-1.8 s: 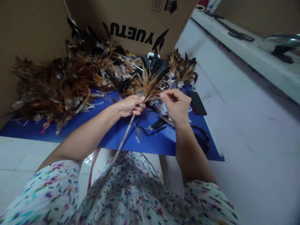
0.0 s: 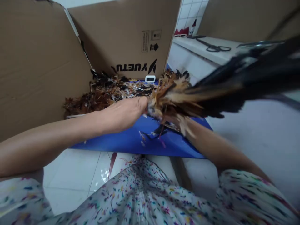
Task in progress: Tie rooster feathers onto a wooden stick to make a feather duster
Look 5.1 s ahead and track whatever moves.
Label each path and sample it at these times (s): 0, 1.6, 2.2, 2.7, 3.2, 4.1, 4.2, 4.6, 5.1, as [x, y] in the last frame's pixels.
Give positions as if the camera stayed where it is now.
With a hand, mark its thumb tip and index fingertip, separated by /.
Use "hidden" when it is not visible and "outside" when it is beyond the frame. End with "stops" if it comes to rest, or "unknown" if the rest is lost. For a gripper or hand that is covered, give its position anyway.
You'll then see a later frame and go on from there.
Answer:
feather bundle on wooden stick: [176, 101] [152, 100] [145, 107] [145, 109] [147, 111] stops
left hand: [141, 111]/[142, 112] [138, 112]/[132, 117] [142, 115]/[140, 120] [141, 118]/[138, 123] [142, 120]/[140, 124] [141, 122]/[142, 127] [142, 123]/[143, 126] [142, 122]/[142, 126] [143, 121]/[142, 124]

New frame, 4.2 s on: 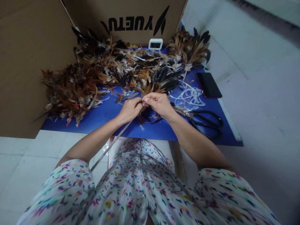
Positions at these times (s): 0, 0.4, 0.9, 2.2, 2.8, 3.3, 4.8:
thin red string: [146, 116] [144, 115] [144, 113] [145, 120] [145, 111] [145, 101] [112, 110]
left hand: [141, 104]/[142, 108] [141, 103]/[141, 108] [143, 102]/[141, 106] [140, 106]/[142, 105] [144, 103]/[142, 103] [145, 102]/[141, 102] [143, 104]/[140, 104]

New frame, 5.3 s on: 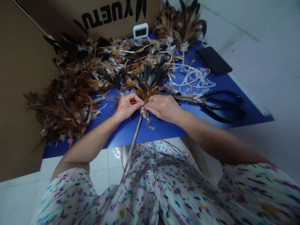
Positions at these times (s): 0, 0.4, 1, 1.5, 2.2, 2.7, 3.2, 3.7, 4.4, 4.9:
feather bundle on wooden stick: [147, 91] [148, 86] [151, 84] [150, 84] stops
thin red string: [112, 122] [122, 124] [141, 124] [139, 126] [136, 126] [135, 125] [134, 126] [133, 124] [146, 119] [146, 121]
left hand: [146, 103]/[139, 104] [147, 108]/[140, 105] [143, 105]/[142, 105] [140, 107]/[143, 107] [138, 107]/[141, 107] [139, 107]/[142, 106] [139, 106]/[142, 105] [139, 104]/[140, 103] [140, 101]/[141, 102] [139, 105]/[142, 103]
right hand: [146, 107]/[145, 109] [147, 100]/[142, 98] [147, 99]/[142, 98] [146, 99]/[140, 100] [147, 98]/[142, 97] [147, 97]/[143, 98] [146, 99]/[143, 100] [147, 102]/[142, 99] [145, 100]/[143, 97] [146, 99]/[141, 96]

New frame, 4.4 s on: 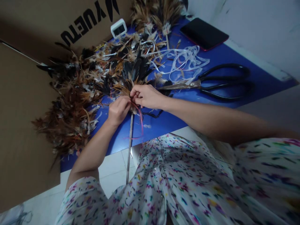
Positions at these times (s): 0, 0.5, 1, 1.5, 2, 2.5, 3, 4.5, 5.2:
feather bundle on wooden stick: [134, 83] [135, 81] [135, 82] [134, 83] [135, 83] [134, 83] [134, 84] [131, 89] [130, 89]
thin red string: [141, 119] [141, 120] [142, 123] [142, 124] [131, 128] [126, 127] [126, 127] [99, 123] [99, 122]
left hand: [130, 102]/[131, 103] [131, 107]/[133, 104] [131, 107]/[135, 105] [131, 108]/[136, 105] [129, 106]/[132, 104] [130, 105]/[132, 102] [130, 105]/[132, 102] [128, 101]/[127, 101] [123, 100]/[126, 100]

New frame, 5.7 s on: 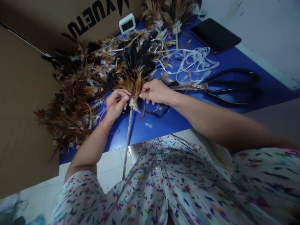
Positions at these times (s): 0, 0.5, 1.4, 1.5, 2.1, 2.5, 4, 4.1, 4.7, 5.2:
feather bundle on wooden stick: [135, 86] [137, 90] [136, 85] [136, 85] [135, 82] [134, 79] [134, 83] stops
thin red string: [101, 119] [104, 126] [153, 112] [153, 115] [143, 101] [136, 105] [151, 79] [162, 84] [136, 95] [135, 96]
left hand: [129, 96]/[127, 98] [134, 102]/[133, 104] [134, 97]/[132, 97] [134, 97]/[133, 98] [134, 98]/[136, 97] [134, 97]/[135, 97] [136, 97]/[132, 98] stops
right hand: [140, 97]/[142, 98] [143, 97]/[141, 99] [137, 99]/[138, 102] [137, 100]/[138, 102] [135, 93]/[136, 96] [135, 99]/[131, 93] [134, 94]/[137, 96] [137, 96]/[136, 96] [136, 97]/[133, 98] [135, 98]/[131, 98]

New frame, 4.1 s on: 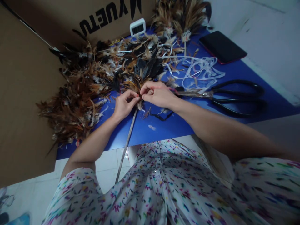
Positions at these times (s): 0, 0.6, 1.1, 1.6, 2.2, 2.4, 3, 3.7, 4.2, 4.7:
thin red string: [169, 88] [141, 96] [141, 97] [138, 103] [141, 99] [141, 99] [140, 95] [141, 103] [142, 105] [143, 106]

